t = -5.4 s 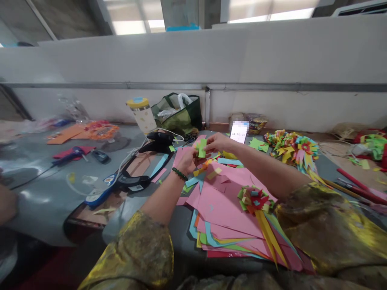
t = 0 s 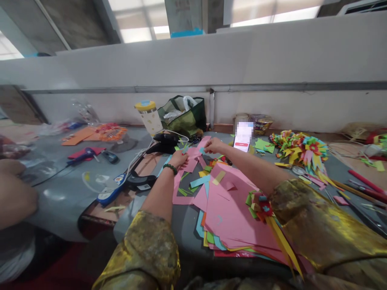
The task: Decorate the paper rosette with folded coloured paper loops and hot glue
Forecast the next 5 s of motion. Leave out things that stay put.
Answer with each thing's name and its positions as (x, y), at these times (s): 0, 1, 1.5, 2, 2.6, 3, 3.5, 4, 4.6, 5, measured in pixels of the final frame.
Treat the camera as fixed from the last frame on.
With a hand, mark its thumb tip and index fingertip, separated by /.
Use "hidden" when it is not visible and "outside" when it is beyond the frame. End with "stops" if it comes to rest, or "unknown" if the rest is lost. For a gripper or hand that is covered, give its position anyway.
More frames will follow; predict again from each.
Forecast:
bunch of yellow and orange paper slips: (210, 167) (210, 167) (210, 167) (210, 167) (210, 166) (207, 164) (185, 163) (185, 163) (196, 151) (191, 153)
left hand: (192, 156)/(190, 155) (189, 163)/(188, 153) (190, 162)/(193, 160) (199, 170)/(200, 169) (204, 174)/(203, 173) (200, 170)/(200, 170) (180, 159)/(182, 158) (202, 169)/(201, 169) (196, 150)/(201, 151) (194, 150)/(196, 150)
right hand: (202, 155)/(203, 153) (198, 162)/(199, 162) (204, 157)/(203, 157) (202, 168)/(201, 162) (213, 163)/(214, 159) (210, 159)/(215, 155) (196, 163)/(198, 159) (212, 167)/(211, 165) (187, 153)/(196, 150) (193, 144)/(194, 147)

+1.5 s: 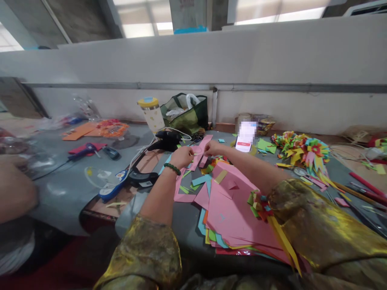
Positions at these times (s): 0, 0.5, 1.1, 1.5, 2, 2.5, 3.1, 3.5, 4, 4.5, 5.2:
bunch of yellow and orange paper slips: (215, 164) (215, 164) (213, 164) (210, 163) (188, 160) (188, 160) (199, 149) (194, 151) (191, 159) hidden hidden
left hand: (191, 160)/(195, 158) (201, 168)/(201, 168) (205, 172)/(204, 171) (201, 169)/(201, 168) (182, 157)/(184, 156) (204, 167)/(202, 167) (198, 148)/(202, 149) (196, 149)/(198, 149) (188, 156)/(190, 156) (201, 158)/(201, 158) (202, 163)/(202, 167)
right hand: (205, 156)/(205, 155) (203, 166)/(203, 160) (215, 161)/(216, 158) (212, 158)/(217, 154) (198, 162)/(200, 157) (213, 165)/(212, 163) (189, 151)/(198, 148) (195, 143)/(196, 146) (211, 166)/(210, 162) (209, 161)/(211, 157) (203, 154)/(204, 153)

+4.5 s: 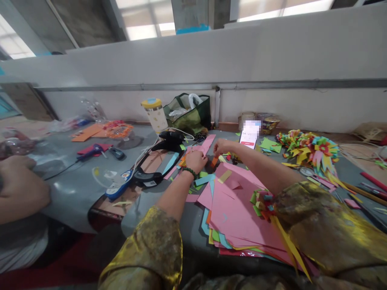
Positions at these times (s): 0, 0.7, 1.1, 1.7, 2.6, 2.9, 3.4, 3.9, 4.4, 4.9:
short pale yellow paper slip: (225, 176) (225, 176) (225, 176) (225, 176) (225, 176) (225, 176) (225, 174) (211, 167) hidden hidden
light blue paper slip: (204, 180) (204, 180) (204, 180) (204, 180) (198, 155) (193, 150) hidden hidden hidden hidden
left hand: (204, 158)/(204, 158) (206, 162)/(205, 167) (202, 176)/(202, 173) (202, 174)/(197, 171) (203, 147)/(208, 151) (194, 153)/(197, 155) (213, 169)/(216, 166) (222, 158)/(218, 165) (188, 160)/(192, 157) (185, 155)/(188, 151)
right hand: (213, 161)/(214, 157) (206, 154)/(207, 153) (222, 168)/(222, 165) (219, 164)/(218, 161) (203, 152)/(200, 147) (208, 155)/(206, 152) (228, 174)/(224, 170) (215, 163)/(216, 161) (207, 168)/(206, 167) (208, 172)/(202, 171)

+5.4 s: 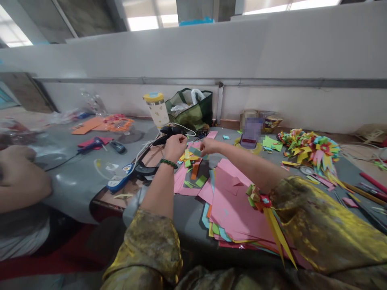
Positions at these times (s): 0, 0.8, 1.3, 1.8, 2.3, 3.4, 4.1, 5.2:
thin green paper offcut: (189, 184) (189, 184) (187, 205) (184, 234) hidden hidden hidden hidden
left hand: (185, 139)/(187, 141) (188, 161)/(189, 163) (188, 169)/(189, 171) (177, 210)/(185, 209) (185, 187)/(187, 189) (183, 185)/(187, 188) (153, 208)/(149, 208) (186, 185)/(189, 187)
right hand: (203, 156)/(202, 153) (201, 161)/(201, 159) (196, 162)/(194, 160) (200, 180)/(198, 178) (199, 173)/(193, 170) unknown

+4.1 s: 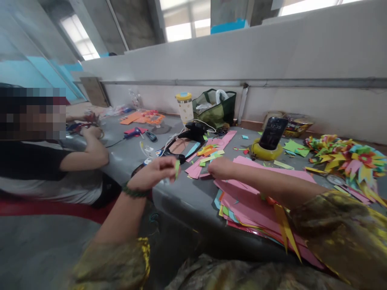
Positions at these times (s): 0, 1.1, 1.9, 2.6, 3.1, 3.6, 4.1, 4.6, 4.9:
long pale yellow paper slip: (284, 165) (284, 165) (284, 165) (284, 165) (284, 165) (284, 165) (284, 165) (281, 156) (280, 150)
left hand: (179, 178)/(175, 180) (202, 173)/(205, 176) (206, 169)/(207, 173) (132, 220)/(125, 237) (157, 203)/(166, 197) unknown
right hand: (215, 174)/(211, 177) (212, 161)/(213, 159) (215, 148)/(216, 153) (196, 162)/(197, 164) (189, 163)/(187, 164) (180, 213)/(184, 216) (323, 237)/(311, 242) (278, 166)/(279, 165) (285, 150)/(291, 153)

